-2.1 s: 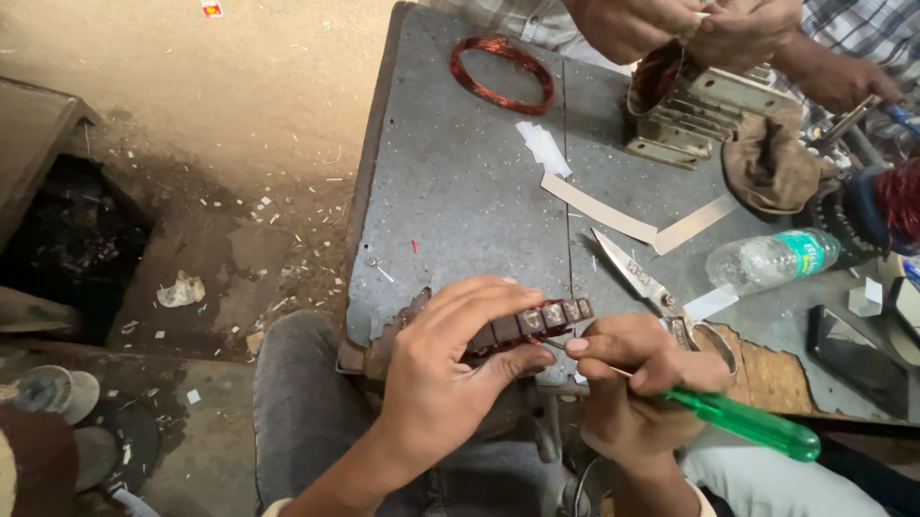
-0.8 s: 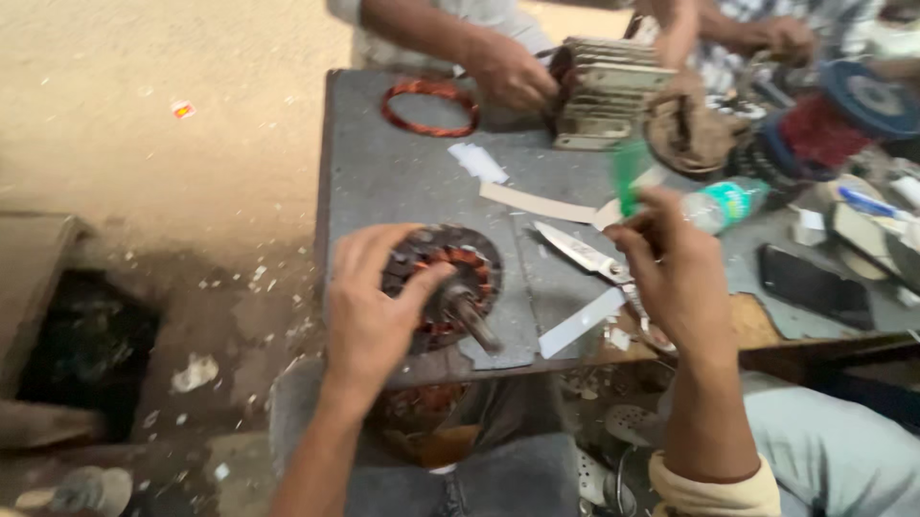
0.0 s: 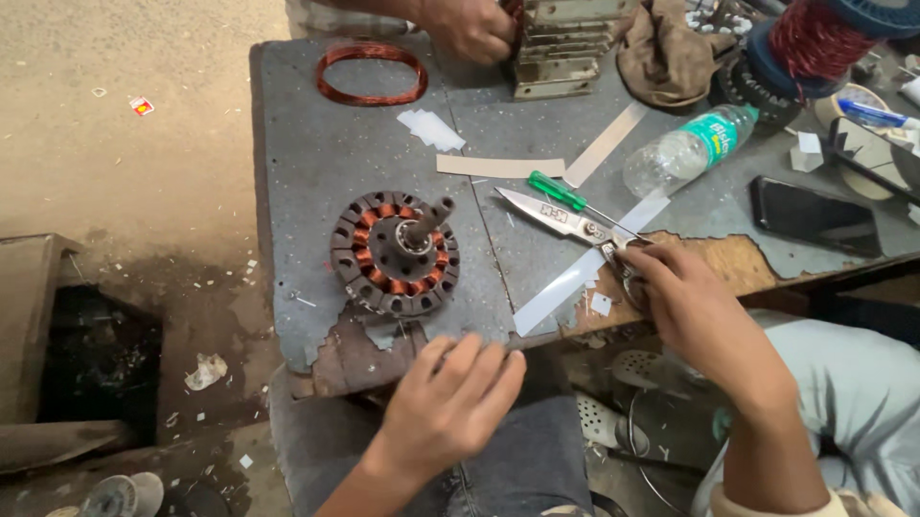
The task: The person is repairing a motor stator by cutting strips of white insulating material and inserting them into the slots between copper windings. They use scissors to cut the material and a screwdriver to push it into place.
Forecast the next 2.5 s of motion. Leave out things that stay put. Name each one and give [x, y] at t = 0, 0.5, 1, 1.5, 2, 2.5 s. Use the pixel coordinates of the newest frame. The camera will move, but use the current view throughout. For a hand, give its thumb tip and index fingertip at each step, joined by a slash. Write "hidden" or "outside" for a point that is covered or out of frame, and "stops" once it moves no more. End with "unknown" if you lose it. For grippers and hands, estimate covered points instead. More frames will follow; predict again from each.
large steel scissors: [594, 233] [678, 240] [602, 429] [567, 422] [569, 394] [562, 396]
left hand: [509, 370]/[513, 348] [532, 351]/[535, 331] [529, 344]/[514, 317] [519, 344]/[502, 309] [525, 338]/[517, 312] [512, 341]/[497, 303]
right hand: [650, 288]/[624, 246] [707, 312]/[718, 240] [581, 486]/[590, 414] [579, 505]/[550, 397] [563, 462]/[559, 399] [564, 478]/[544, 404]

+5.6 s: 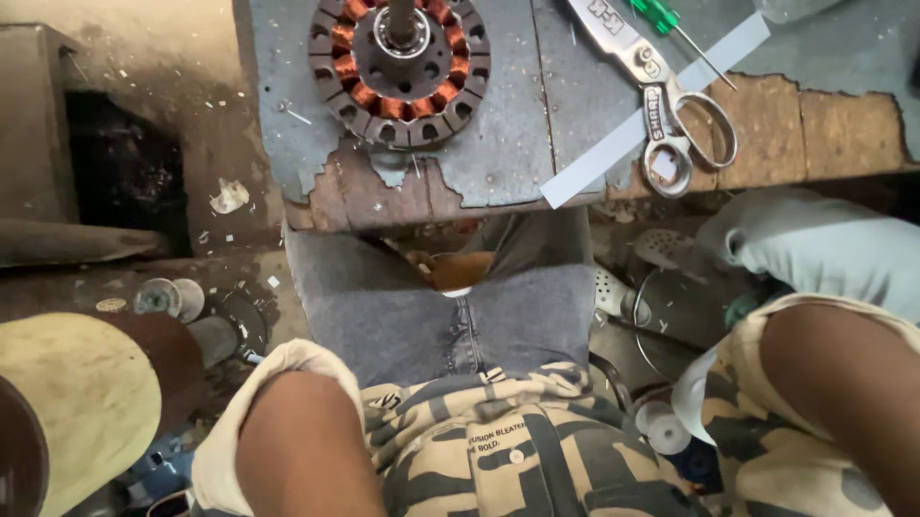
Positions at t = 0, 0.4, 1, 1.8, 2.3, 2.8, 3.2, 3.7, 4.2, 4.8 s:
round motor stator with copper windings: [400, 60] [400, 60] [400, 60] [422, 81] [431, 157] [433, 165] [456, 169] [456, 165] [453, 169] [467, 166]
small white insulation piece: hidden hidden [531, 212] [583, 187] [487, 184] [489, 190] [499, 183] [504, 175] [493, 182] [499, 173]

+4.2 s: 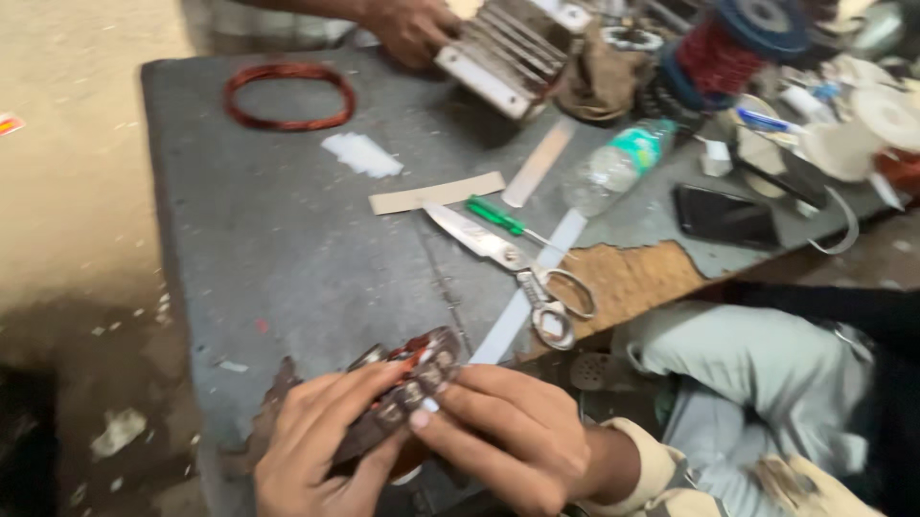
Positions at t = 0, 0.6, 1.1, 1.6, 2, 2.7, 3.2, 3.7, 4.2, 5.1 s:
round motor stator with copper windings: [391, 396] [403, 395] [396, 396] [392, 391] [407, 418] [408, 417] [391, 374] [395, 382] [372, 348] [337, 293]
left hand: [408, 421]/[388, 366] [418, 423]/[395, 367] [420, 421]/[401, 360] [420, 421]/[394, 360] [433, 442]/[374, 397] [425, 446]/[369, 412] [411, 393]/[365, 342] [414, 410]/[391, 357] [386, 373]/[353, 321] [462, 421]/[474, 398]
right hand: [449, 433]/[429, 405] [472, 442]/[435, 393] [466, 423]/[429, 388] [431, 392]/[455, 346] [441, 410]/[445, 381] [446, 411]/[446, 386] [447, 352]/[457, 347] [441, 369]/[449, 368] [423, 349]/[412, 334] [556, 316]/[537, 255]

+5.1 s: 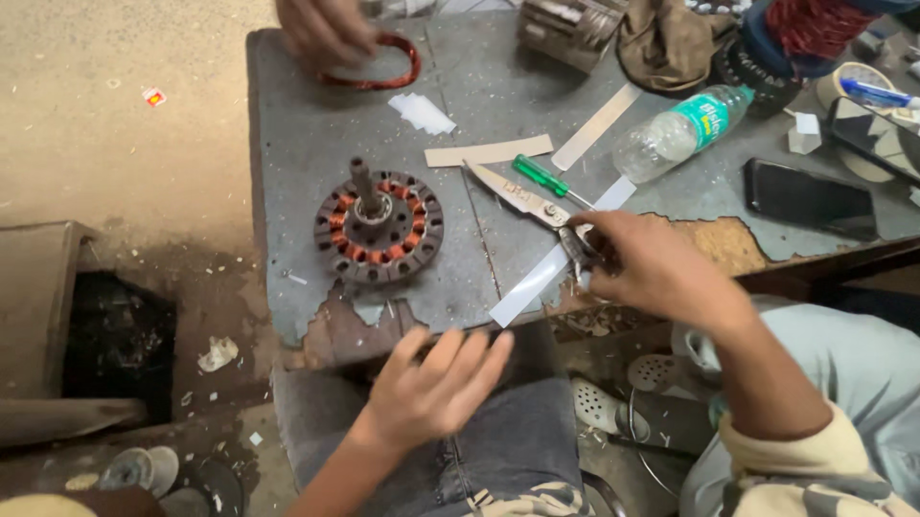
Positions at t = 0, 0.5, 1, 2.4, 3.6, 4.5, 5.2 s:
large steel scissors: [553, 217] [641, 235] [556, 415] [560, 364] [541, 366] [592, 220] [560, 196]
long white insulation strip: [555, 260] [562, 248] [559, 241] [544, 238] [540, 244] [541, 243] [546, 237]
small white insulation piece: hidden hidden hidden hidden hidden [467, 310] [415, 288]
left hand: [482, 357]/[494, 335] [501, 335]/[500, 312] [501, 308]/[495, 282] [486, 293]/[486, 264] [493, 309]/[479, 265] [473, 316]/[473, 280] [461, 335]/[450, 316]
right hand: [591, 277]/[578, 216] [653, 320]/[684, 252] [556, 472]/[553, 394] [576, 380]/[555, 403] [542, 422]/[545, 386] [627, 274]/[633, 199] [527, 319]/[516, 307]

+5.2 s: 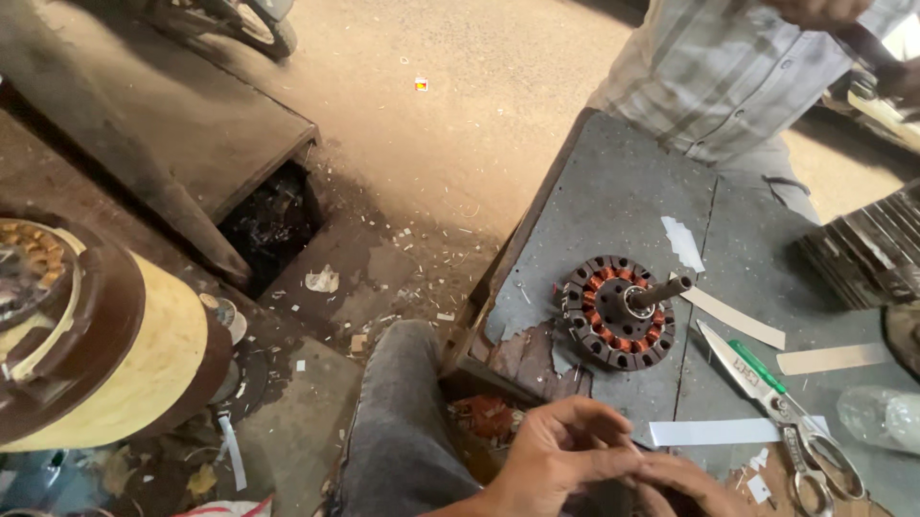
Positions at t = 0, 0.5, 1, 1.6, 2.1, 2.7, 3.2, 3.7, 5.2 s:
round motor stator with copper windings: [618, 312] [618, 312] [615, 327] [637, 395] [644, 412] [632, 421] [632, 420] [636, 419] [636, 426]
small white insulation piece: [614, 390] [593, 355] [583, 365] [657, 471] [651, 459] [654, 461] [659, 458] [660, 455] [667, 457]
left hand: [625, 459]/[623, 435] [520, 280]/[510, 231] [617, 265]/[621, 278] [624, 407]/[636, 359] [626, 435]/[639, 373] [634, 456]/[649, 398] [638, 450]/[659, 401] [638, 443]/[661, 399] [638, 456]/[662, 405]
right hand: [637, 480]/[635, 461] [605, 377]/[619, 355] [596, 382]/[603, 366] [652, 479]/[674, 482] [645, 461]/[659, 460] [643, 460]/[661, 469] [653, 459]/[668, 462] [658, 476]/[663, 458] [671, 485]/[670, 449]

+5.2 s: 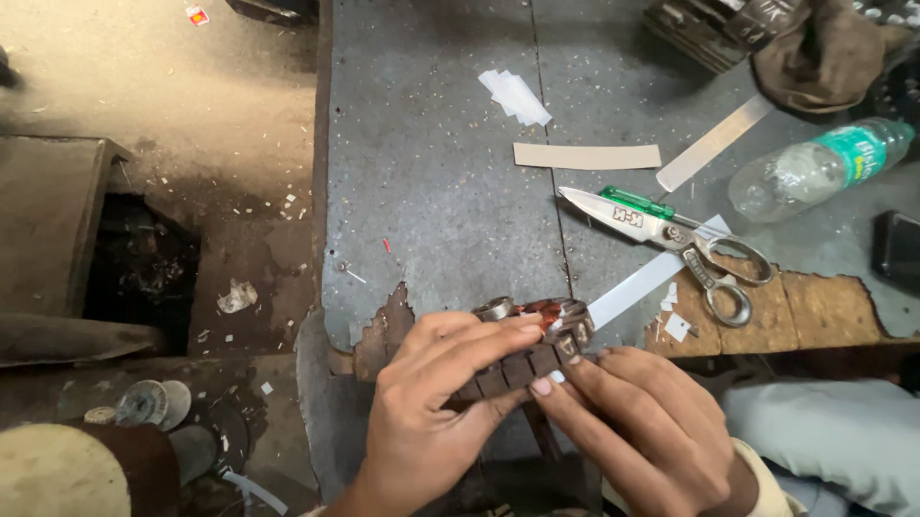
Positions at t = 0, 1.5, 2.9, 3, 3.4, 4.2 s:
round motor stator with copper windings: [515, 359] [514, 360] [515, 385] [514, 385] [507, 381] [507, 360]
left hand: [530, 386]/[526, 328] [534, 395]/[528, 335] [530, 430]/[507, 377] [524, 430]/[508, 379] [545, 419]/[498, 367] [547, 409]/[516, 342]
right hand: [573, 398]/[551, 373] [583, 419]/[559, 373] [547, 405]/[579, 393] [545, 404]/[578, 395] [543, 392]/[564, 373] [535, 379]/[575, 367]

